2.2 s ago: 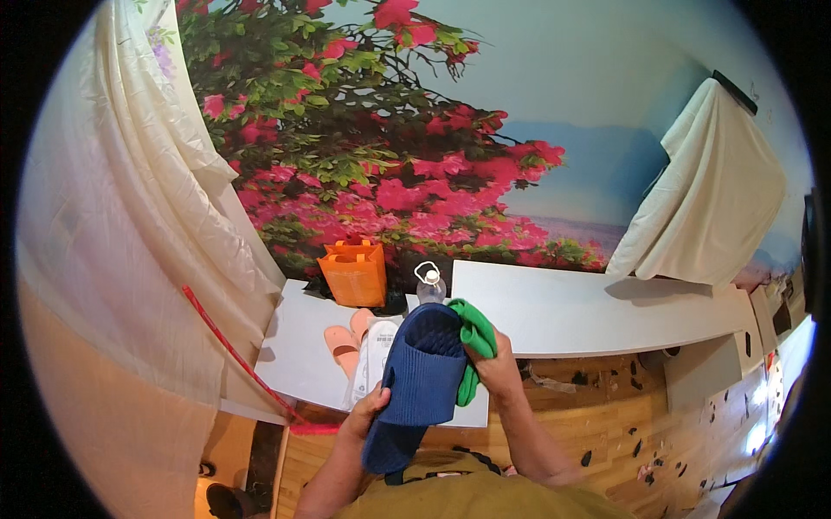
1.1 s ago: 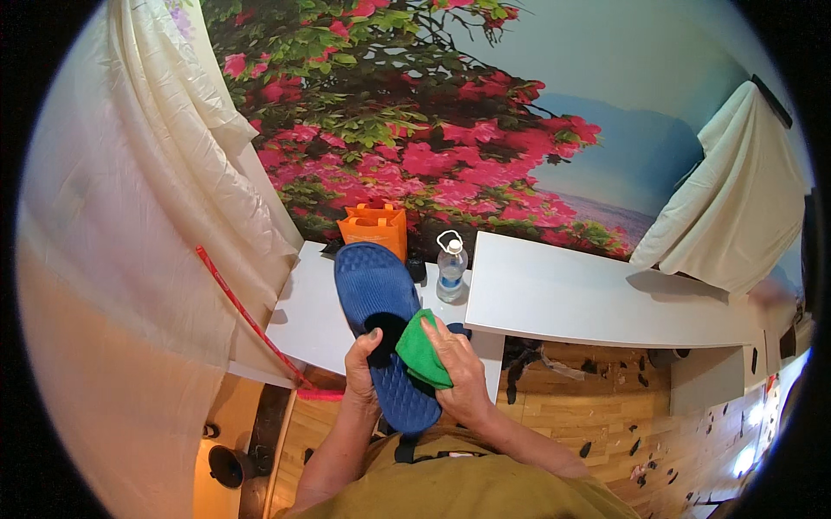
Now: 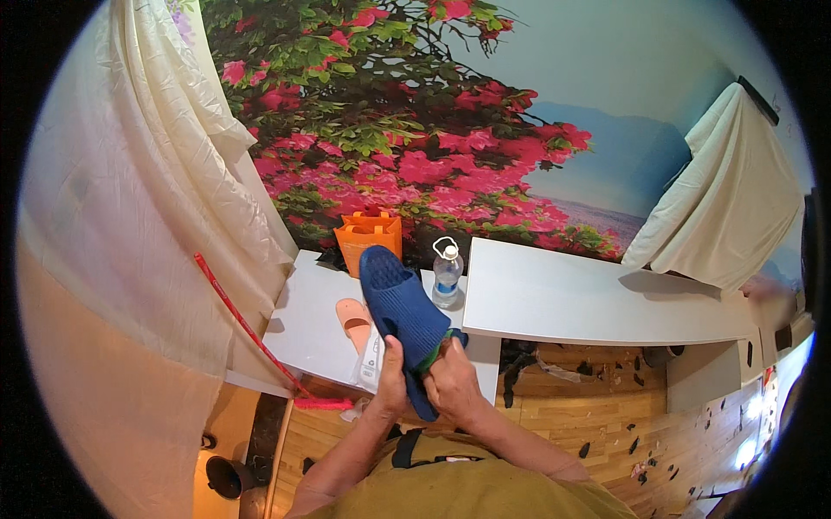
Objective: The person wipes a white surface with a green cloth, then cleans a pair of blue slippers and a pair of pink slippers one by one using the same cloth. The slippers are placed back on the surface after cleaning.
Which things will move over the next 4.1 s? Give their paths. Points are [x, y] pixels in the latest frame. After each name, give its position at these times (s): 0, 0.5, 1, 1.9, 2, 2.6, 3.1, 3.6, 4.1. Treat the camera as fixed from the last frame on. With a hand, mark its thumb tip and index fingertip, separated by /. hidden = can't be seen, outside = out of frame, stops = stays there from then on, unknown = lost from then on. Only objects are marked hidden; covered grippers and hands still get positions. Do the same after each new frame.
blue slipper: [403, 324] [397, 323] [361, 316] [381, 301] [373, 300] [362, 332] [376, 322] [350, 310] [361, 311]
green cloth: [432, 353] [415, 354] [405, 370] [405, 358] [392, 374] [410, 413] [435, 336] [403, 379] [453, 349]
left hand: [391, 339]/[422, 324] [363, 322]/[412, 310] [312, 312]/[382, 290] [383, 312]/[369, 296] [372, 308]/[364, 295] [308, 302]/[388, 295] [318, 310]/[393, 291] [306, 311]/[377, 284] [329, 336]/[382, 283]
right hand: [424, 368]/[422, 349] [414, 367]/[409, 348] [422, 390]/[410, 366] [416, 384]/[405, 354] [407, 396]/[390, 370] [420, 428]/[410, 420] [441, 359]/[437, 327] [413, 406]/[401, 375] [473, 327]/[456, 321]

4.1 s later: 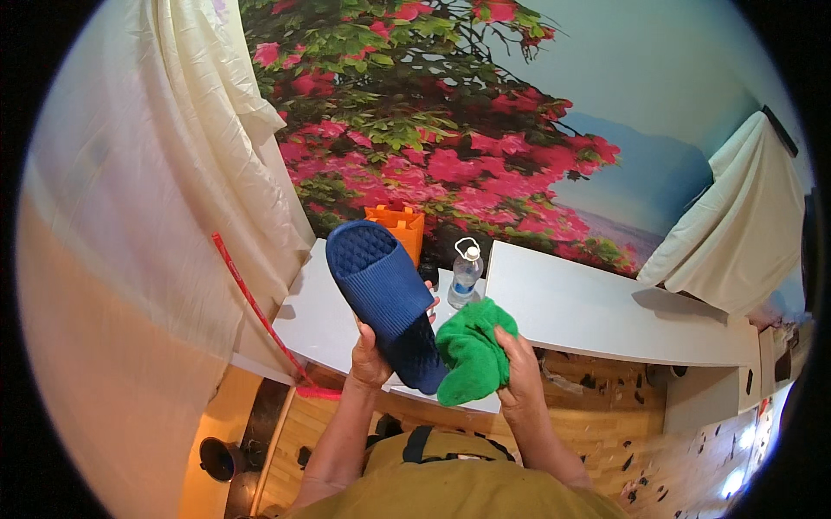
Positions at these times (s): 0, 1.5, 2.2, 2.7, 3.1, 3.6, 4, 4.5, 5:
blue slipper: [390, 305] [440, 361] [441, 343] [422, 328] [426, 356] [422, 352] [389, 344] [385, 383] [372, 386]
green cloth: [474, 350] [411, 352] [458, 404] [448, 382] [462, 319] [486, 325] [428, 362] [372, 318] [359, 352]
left hand: [357, 328]/[411, 278] [379, 307]/[431, 274] [392, 300]/[417, 269] [366, 284]/[395, 281] [387, 298]/[404, 288] [390, 306]/[411, 307] [352, 301]/[378, 300] [349, 306]/[377, 308] [339, 314]/[370, 337]
right hand: [496, 329]/[480, 322] [413, 431]/[412, 382] [464, 379]/[449, 342] [442, 407]/[436, 385] [480, 345]/[471, 304] [484, 348]/[487, 310] [444, 392]/[416, 367] [392, 340]/[374, 307] [382, 358]/[369, 351]

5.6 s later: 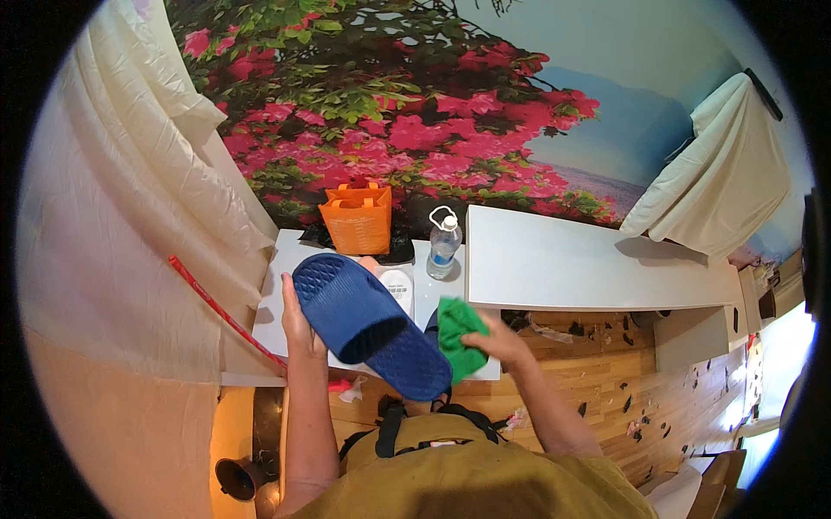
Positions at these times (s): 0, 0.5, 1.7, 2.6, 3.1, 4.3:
blue slipper: [367, 324] [449, 298] [519, 262] stops
blue slipper: [432, 330] [432, 330] [432, 330] [382, 306] [380, 323] [386, 313]
green cloth: [460, 337] [497, 352] [433, 338] [417, 350] [439, 260] [430, 341]
left hand: [288, 274]/[329, 268] [384, 250]/[409, 251] [357, 362]/[362, 367] [377, 323]/[373, 301] [358, 344]/[361, 305] [344, 327]/[370, 291]
right hand: [463, 336]/[455, 318] [493, 336]/[486, 327] [450, 323]/[439, 323] [416, 320]/[400, 330] [437, 275]/[437, 239] [422, 368]/[413, 343]

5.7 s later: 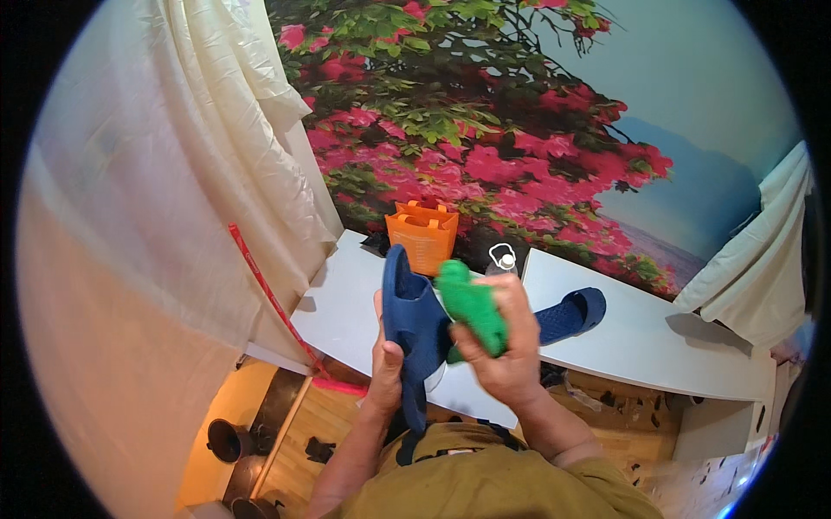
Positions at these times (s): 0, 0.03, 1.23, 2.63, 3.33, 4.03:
blue slipper: [413, 331] [411, 334] [359, 301] [423, 317] [434, 312] [380, 281]
green cloth: [470, 309] [450, 308] [403, 362] [396, 329] [421, 307] [430, 361]
left hand: [383, 342]/[409, 304] [390, 341]/[412, 303] [302, 279]/[346, 259] [366, 302]/[417, 289] [408, 316]/[433, 298] [326, 278]/[382, 252]
right hand: [446, 332]/[454, 300] [435, 336]/[439, 300] [424, 414]/[395, 405] [432, 365]/[413, 346] [443, 329]/[437, 310] [450, 385]/[423, 357]

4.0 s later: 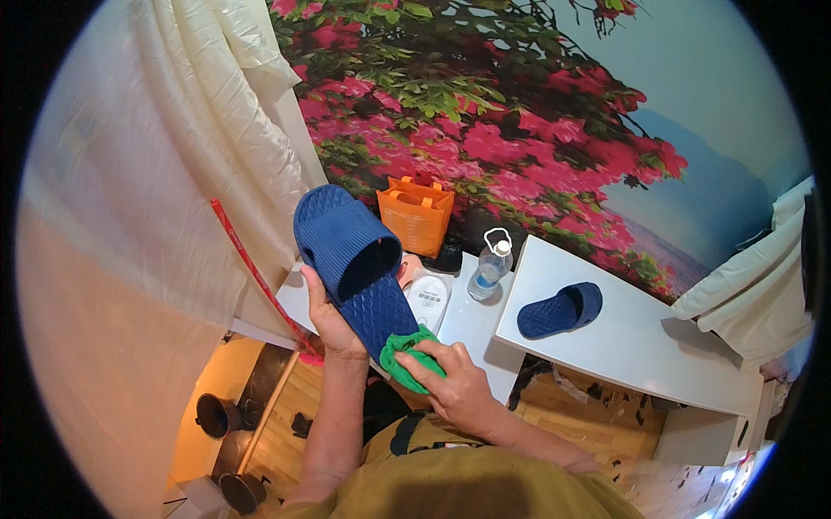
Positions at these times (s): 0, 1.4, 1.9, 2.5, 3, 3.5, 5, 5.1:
blue slipper: [357, 270] [424, 322] [366, 321] [466, 272] [388, 326] [370, 358] [370, 344] [360, 345]
green cloth: [409, 359] [481, 284] [421, 362] [463, 362] [408, 398] [435, 319] [454, 340] [482, 319]
left hand: [298, 266]/[361, 237] [419, 322]/[400, 285] [360, 313]/[359, 292] [370, 336]/[383, 300] [290, 324]/[380, 230] [384, 384]/[402, 257] [319, 328]/[361, 313] [331, 326]/[374, 314]
right hand: [429, 385]/[400, 357] [475, 307]/[485, 270] [419, 384]/[416, 353] [439, 357]/[455, 329] [398, 390]/[400, 354] [427, 347]/[435, 312] [468, 335]/[469, 315] [490, 331]/[496, 307]

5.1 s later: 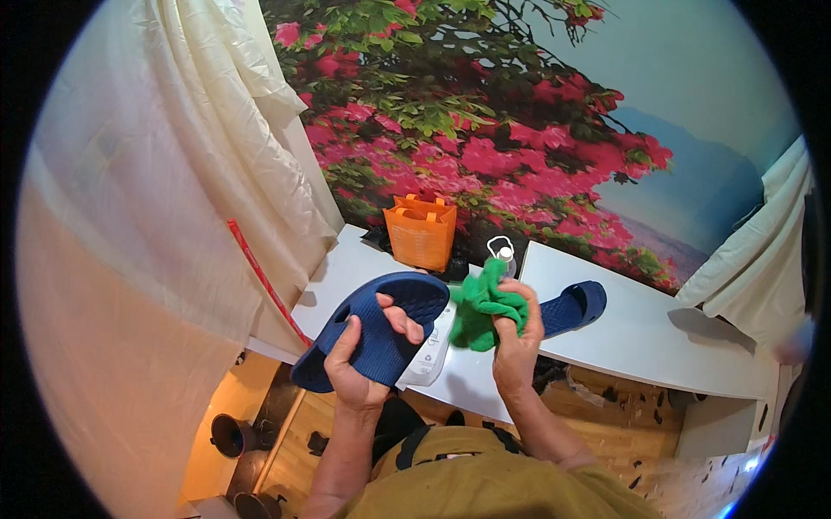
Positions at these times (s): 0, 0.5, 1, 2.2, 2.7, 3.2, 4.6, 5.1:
blue slipper: [374, 331] [352, 343] [361, 358] [402, 341] [391, 319] [436, 289] [389, 290] [418, 302]
green cloth: [484, 309] [440, 326] [478, 311] [422, 342] [437, 355] [490, 322] [451, 339] [471, 283]
left hand: [349, 316]/[386, 303] [359, 344]/[404, 343] [430, 369]/[437, 351] [422, 333]/[434, 318] [394, 342]/[415, 326] [402, 329]/[426, 313] [346, 304]/[408, 284] [389, 317]/[424, 334]
right hand: [493, 320]/[496, 296] [437, 353]/[429, 327] [480, 318]/[486, 293] [400, 397]/[394, 369] [410, 380]/[429, 332] [459, 339]/[461, 317] [432, 354]/[437, 329] [453, 300]/[466, 269]

